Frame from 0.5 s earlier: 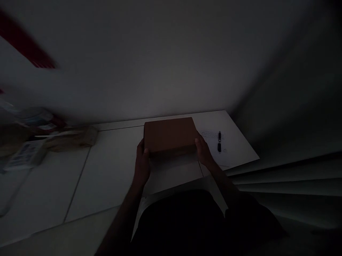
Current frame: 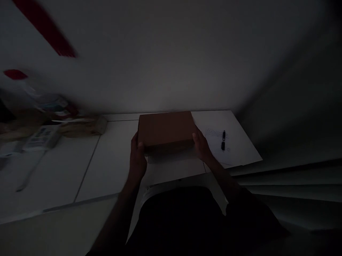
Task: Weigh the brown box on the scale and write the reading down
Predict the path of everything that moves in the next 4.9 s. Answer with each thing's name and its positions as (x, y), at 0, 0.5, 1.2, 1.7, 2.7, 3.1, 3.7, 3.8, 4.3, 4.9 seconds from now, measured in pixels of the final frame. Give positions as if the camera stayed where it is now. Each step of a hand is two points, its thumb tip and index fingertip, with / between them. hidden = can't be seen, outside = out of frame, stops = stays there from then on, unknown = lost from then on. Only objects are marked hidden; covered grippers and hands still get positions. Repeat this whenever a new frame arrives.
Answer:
brown cardboard box: (167, 132) (123, 139) (109, 151) (113, 151) (94, 158) stops
black pen: (223, 140) (223, 140) (223, 140) (223, 140) (223, 140) (223, 140) (225, 139) (226, 136) (241, 135) (245, 137)
left hand: (141, 141)/(138, 131) (81, 160)/(77, 150) (52, 181)/(47, 171) unknown
right hand: (193, 133)/(190, 122) (147, 137)/(146, 124) (120, 146)/(121, 135) (121, 147)/(124, 136) (183, 141)/(181, 145) (224, 135)/(221, 133) (225, 136)/(223, 136) (227, 135)/(224, 134) (236, 129)/(234, 131) (230, 132)/(232, 137)

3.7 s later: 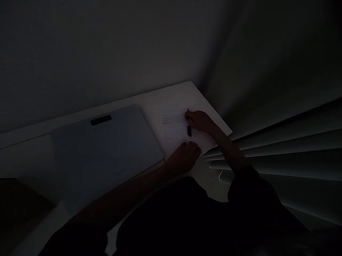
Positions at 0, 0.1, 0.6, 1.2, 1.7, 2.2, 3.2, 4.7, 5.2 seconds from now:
brown cardboard box: (19, 210) (19, 210) (19, 210) (19, 210) (19, 210) (19, 210) (19, 210) (9, 209) (2, 217)
black pen: (189, 123) (190, 119) (205, 114) (210, 115) (205, 115) (206, 114) (192, 124) (183, 125) (183, 125)
right hand: (189, 119)/(187, 120) (190, 118)/(187, 116) (197, 107)/(197, 110) (192, 114)/(197, 118) (189, 114)/(195, 119) (191, 114)/(195, 119) (191, 118)/(186, 114) outside outside

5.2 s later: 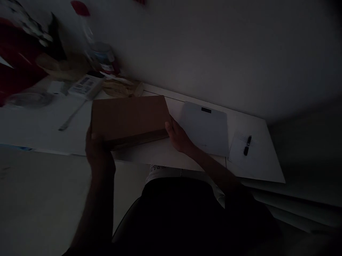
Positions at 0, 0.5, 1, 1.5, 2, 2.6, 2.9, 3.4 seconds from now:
brown cardboard box: (131, 122) (129, 122) (156, 111) (209, 117) (218, 123) (220, 123) (221, 124) (241, 127)
right hand: (165, 122)/(163, 112) (165, 123)/(164, 113) (197, 120)/(193, 106) (241, 130)/(233, 120) (245, 135)/(237, 125) (245, 135)/(238, 125) (246, 136)/(238, 126) (248, 153)/(232, 152)

